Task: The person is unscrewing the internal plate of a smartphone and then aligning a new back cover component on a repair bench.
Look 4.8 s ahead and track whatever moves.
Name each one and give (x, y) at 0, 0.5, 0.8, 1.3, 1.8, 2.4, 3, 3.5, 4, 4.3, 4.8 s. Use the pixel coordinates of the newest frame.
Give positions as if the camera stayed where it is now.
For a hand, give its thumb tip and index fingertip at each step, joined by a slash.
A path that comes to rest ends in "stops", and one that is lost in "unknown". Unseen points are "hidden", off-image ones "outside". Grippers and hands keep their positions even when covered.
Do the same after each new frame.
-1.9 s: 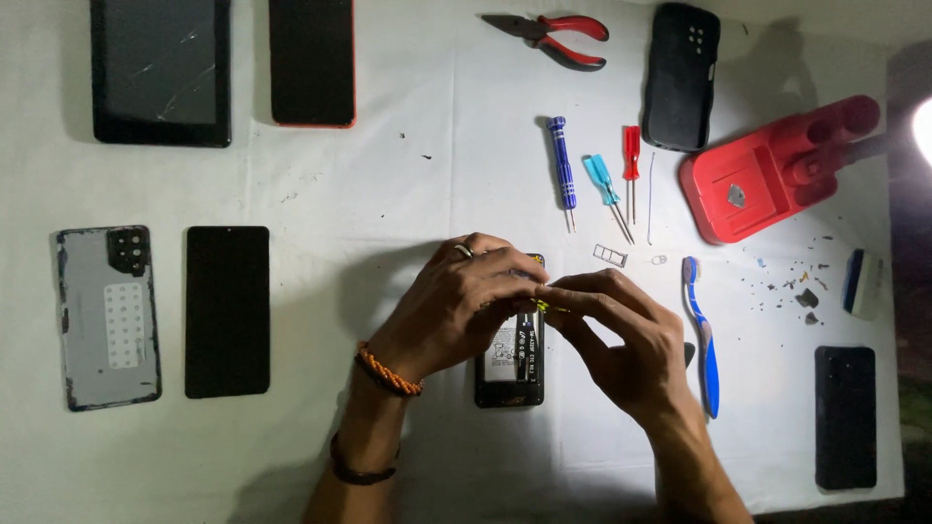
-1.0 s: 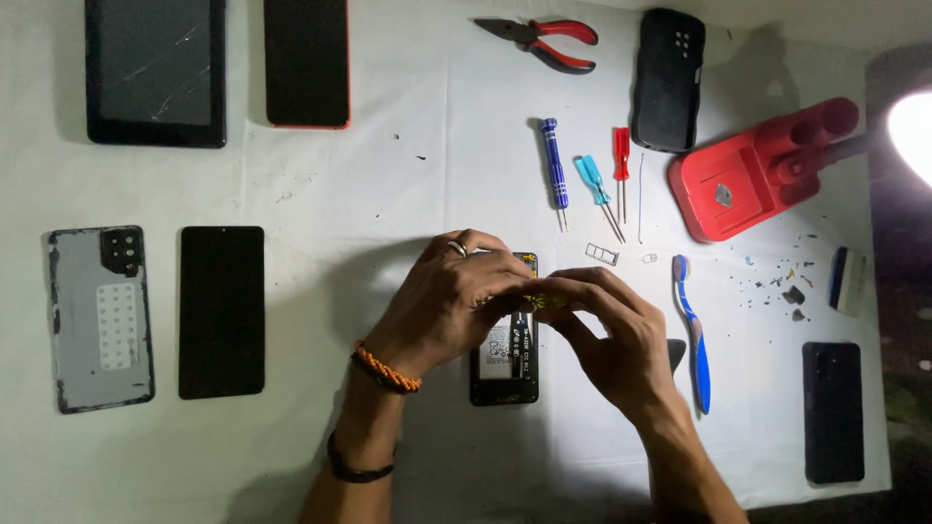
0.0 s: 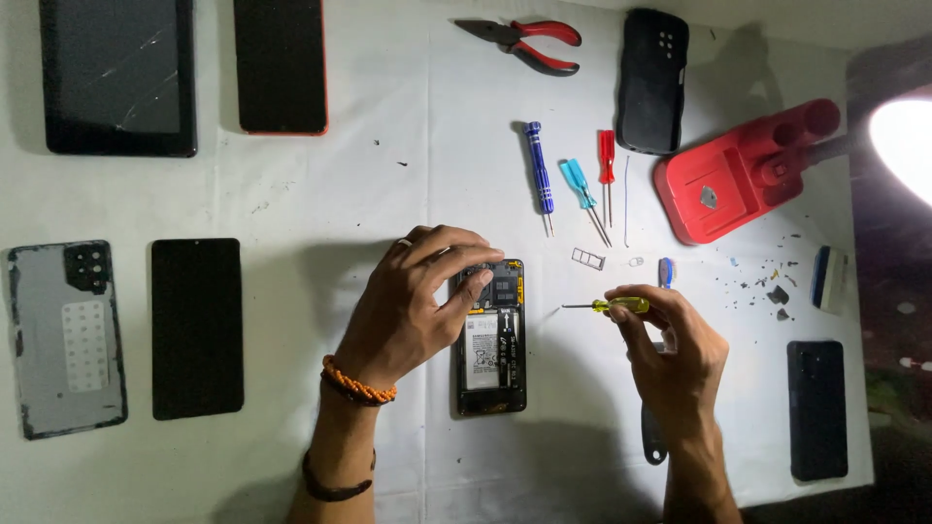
yellow-handled screwdriver: (607, 306) (628, 318) (631, 325) (627, 326) (625, 330) (624, 335) (628, 337) (625, 338) (624, 339) stops
left hand: (486, 272)/(499, 259) (527, 320)/(535, 300) (550, 337)/(554, 327) (550, 342)/(547, 336) stops
right hand: (614, 305)/(623, 296) (667, 318)/(664, 300) (681, 322)/(671, 307) (675, 326)/(667, 309) (668, 331)/(667, 313) (655, 331)/(674, 329) (664, 337)/(683, 331) (659, 342)/(681, 335) (658, 342)/(682, 336) (660, 344)/(684, 338) (645, 350)/(660, 339)

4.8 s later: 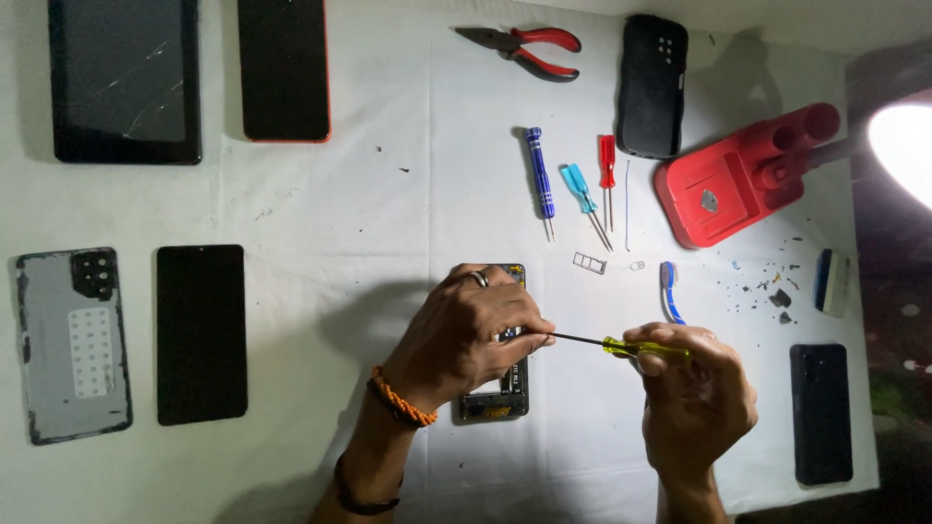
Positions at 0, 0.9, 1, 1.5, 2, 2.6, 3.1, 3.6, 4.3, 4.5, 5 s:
yellow-handled screwdriver: (619, 346) (556, 294) (537, 280) (514, 268) (513, 268) (510, 270) (504, 275) (493, 269) stops
left hand: (547, 345)/(543, 338) (399, 247)/(448, 222) (390, 249)/(443, 215) (385, 254)/(428, 219) (388, 251)/(430, 224) (390, 250)/(430, 225) (398, 254)/(439, 226) (488, 281)/(491, 261) (477, 279)/(495, 263) (476, 279)/(498, 262) (491, 282)/(496, 257)
right hand: (646, 354)/(661, 342) (568, 295)/(584, 276) (538, 281)/(550, 260) (517, 270)/(524, 243) (512, 273)/(519, 246) (506, 275)/(513, 247) (495, 283)/(505, 260) (465, 277)/(498, 261) (472, 285)/(477, 256) (486, 274)/(486, 256) (485, 276)/(497, 259)

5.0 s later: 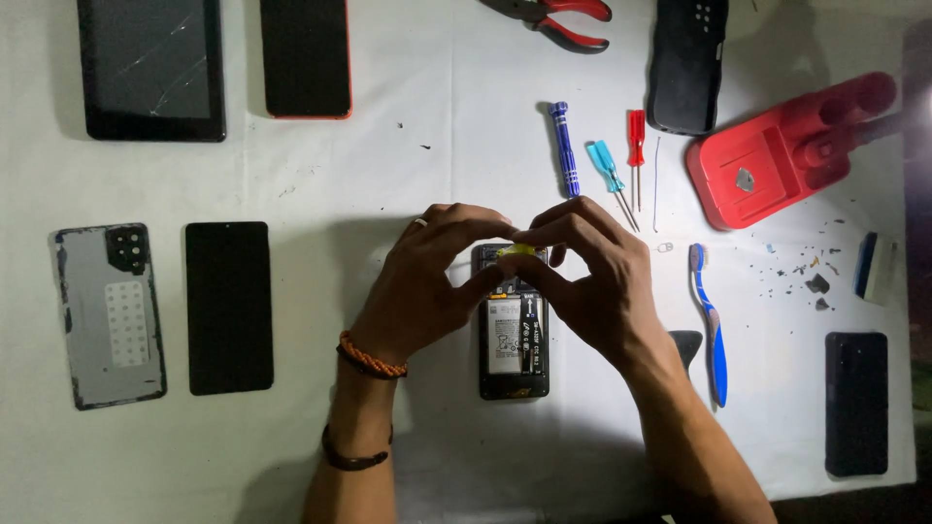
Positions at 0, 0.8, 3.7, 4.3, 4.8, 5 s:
yellow-handled screwdriver: (517, 252) (513, 251) (421, 203) (430, 224) stops
left hand: (512, 264)/(518, 238) (500, 256)/(521, 247) (429, 202)/(427, 210) (454, 233)/(431, 204) (547, 347)/(487, 276) (552, 348)/(485, 271)
right hand: (506, 256)/(518, 239) (502, 258)/(504, 244) (865, 510)/(839, 482) (635, 268)/(637, 243) (635, 268)/(641, 266) (636, 264)/(641, 258)

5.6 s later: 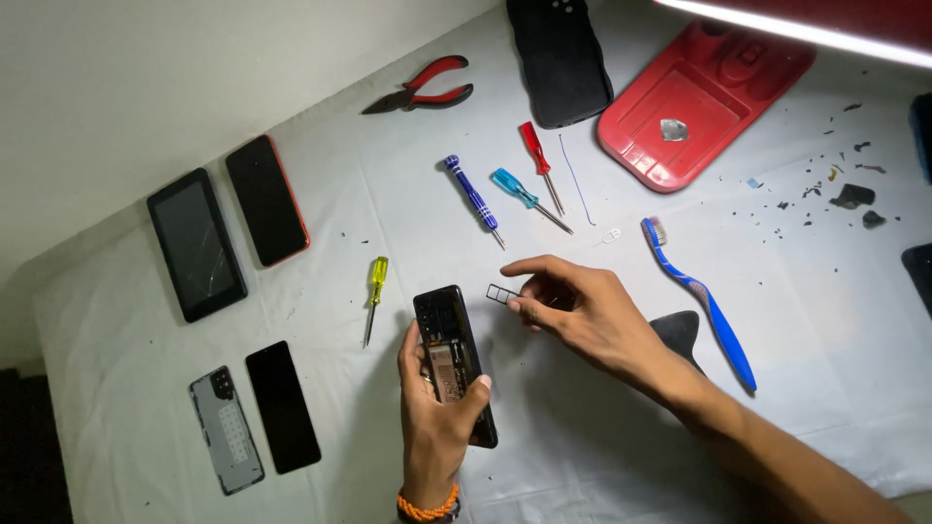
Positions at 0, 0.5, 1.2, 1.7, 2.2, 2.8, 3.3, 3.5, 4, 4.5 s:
opened smartphone with exposed battery: (454, 367) (464, 370) (471, 367) (472, 368) (476, 368) (478, 369) (479, 369) (479, 371) (482, 368) (496, 361)
left hand: (484, 378)/(418, 323) (497, 385)/(424, 321) (511, 384)/(429, 320) (510, 384)/(429, 318) (514, 387)/(432, 318) (517, 386)/(431, 319) (519, 387)/(434, 319) (520, 388)/(433, 320) (520, 387)/(427, 326) (333, 406)/(257, 404)
right hand: (512, 303)/(503, 290) (507, 306)/(499, 302) (511, 304)/(492, 296) (509, 306)/(484, 290) (507, 309)/(488, 292) (508, 309)/(492, 295) (506, 309)/(494, 296) (506, 308)/(496, 298) (511, 315)/(500, 305) (521, 308)/(512, 299)

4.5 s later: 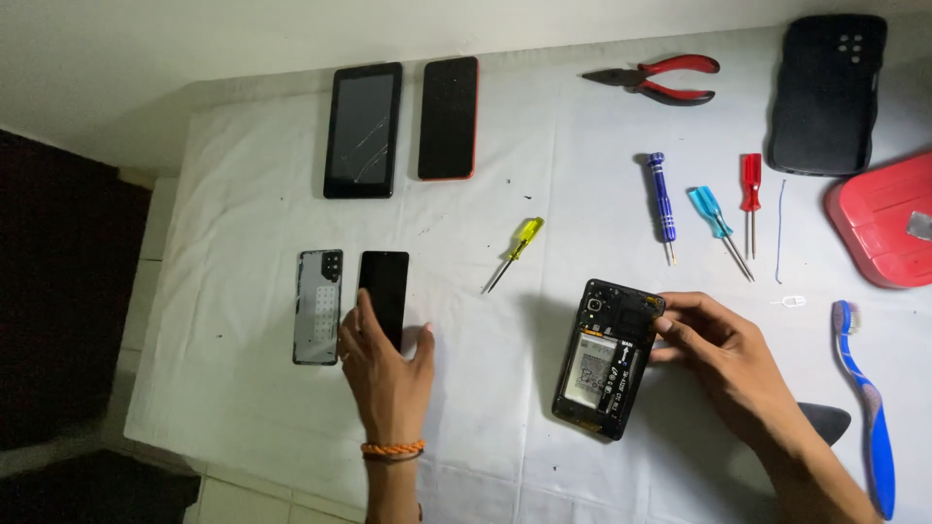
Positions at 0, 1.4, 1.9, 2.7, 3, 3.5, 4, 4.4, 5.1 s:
yellow-handled screwdriver: (514, 253) (514, 253) (514, 253) (514, 253) (514, 253) (514, 253) (571, 254) (706, 380) (681, 388)
opened smartphone with exposed battery: (607, 360) (607, 356) (622, 326) (456, 327) (450, 323) (443, 318) stops
grey phone back cover: (317, 307) (315, 303) (307, 311) (332, 367) (346, 371) (384, 371) (528, 385) (578, 369) (591, 371)
left hand: (432, 328)/(369, 293) (333, 328)/(285, 298) (312, 315)/(283, 304) (320, 376)/(308, 353) (334, 377)/(321, 353) (373, 376)/(359, 350) (517, 388)/(506, 355) (580, 383)/(547, 324) (581, 417)/(590, 358)
right hand: (663, 321)/(650, 309) (662, 316)/(650, 305) (681, 284)/(676, 266) (478, 276)/(474, 272) (465, 279)/(467, 255) (467, 276)/(461, 258) (569, 260)/(573, 256) (695, 380)/(682, 358) (644, 470)/(618, 450)

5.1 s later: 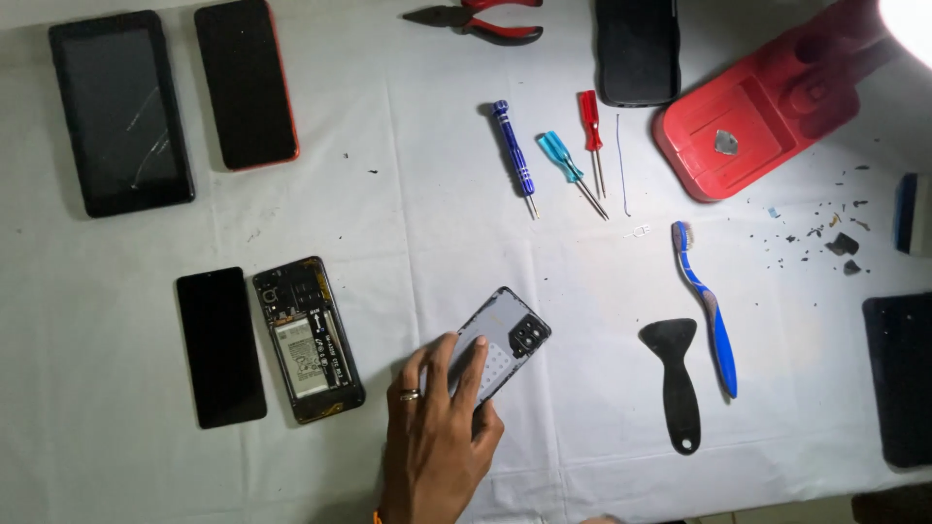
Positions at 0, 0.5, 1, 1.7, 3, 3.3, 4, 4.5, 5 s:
yellow-handled screwdriver: (570, 347) (558, 354) (571, 329) (606, 213) (469, 182) stops
red-handled screwdriver: (593, 143) (593, 143) (593, 143) (593, 143) (615, 165) (638, 321) (561, 334) stops
left hand: (487, 402)/(482, 340) (502, 388)/(507, 336) (514, 381)/(510, 331) (502, 377)/(506, 332) (504, 380)/(510, 333) (505, 378)/(510, 332) (507, 377)/(521, 328) stops
right hand: (556, 448)/(528, 439) (551, 361)/(545, 316) (565, 334)/(567, 295) (604, 225)/(614, 199) (622, 161)/(619, 141) (645, 328)/(655, 327) (563, 345)/(561, 312) (563, 341)/(555, 313) (561, 349)/(551, 320)

